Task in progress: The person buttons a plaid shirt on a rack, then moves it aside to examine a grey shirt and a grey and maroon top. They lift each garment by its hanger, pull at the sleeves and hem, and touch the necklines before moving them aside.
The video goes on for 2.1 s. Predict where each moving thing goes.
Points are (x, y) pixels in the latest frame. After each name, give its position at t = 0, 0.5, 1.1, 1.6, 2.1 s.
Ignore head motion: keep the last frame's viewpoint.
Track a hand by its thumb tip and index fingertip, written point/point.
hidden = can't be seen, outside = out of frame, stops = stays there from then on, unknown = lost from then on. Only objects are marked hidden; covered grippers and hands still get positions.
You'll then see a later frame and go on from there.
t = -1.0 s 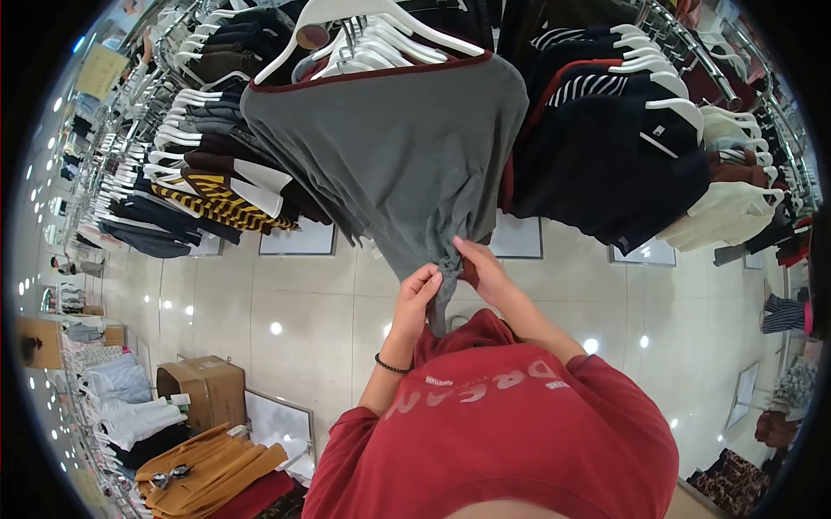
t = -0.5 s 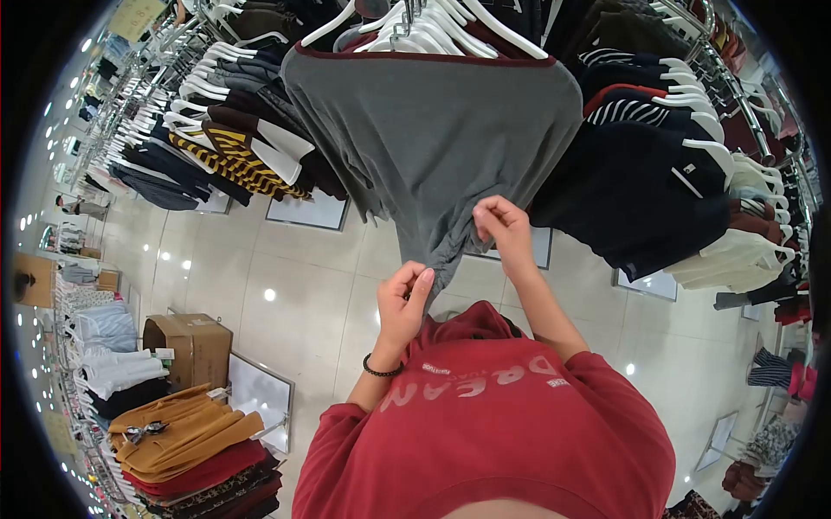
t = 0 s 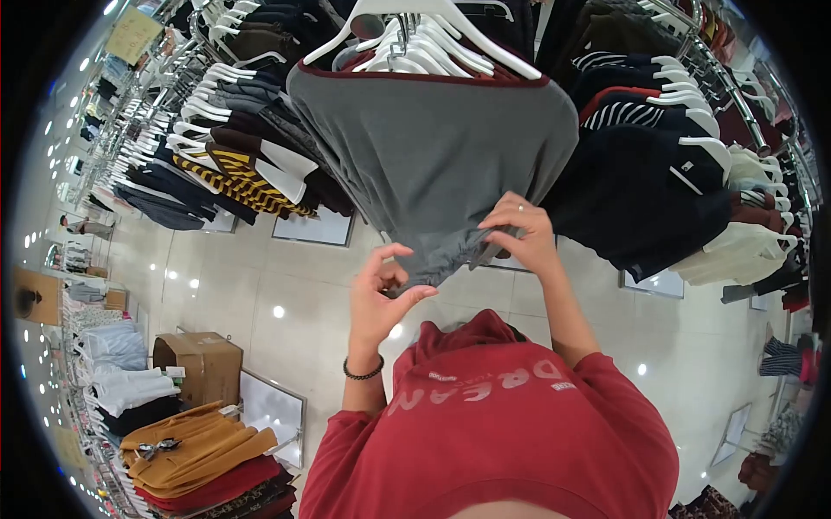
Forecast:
left hand: (431, 285)/(411, 264) (381, 271)/(373, 262) (354, 274)/(347, 271) (393, 280)/(385, 276) (372, 281)/(364, 283)
right hand: (486, 239)/(484, 226) (491, 225)/(495, 214) (513, 212)/(518, 204) (490, 220)/(494, 214) (526, 192)/(528, 190)

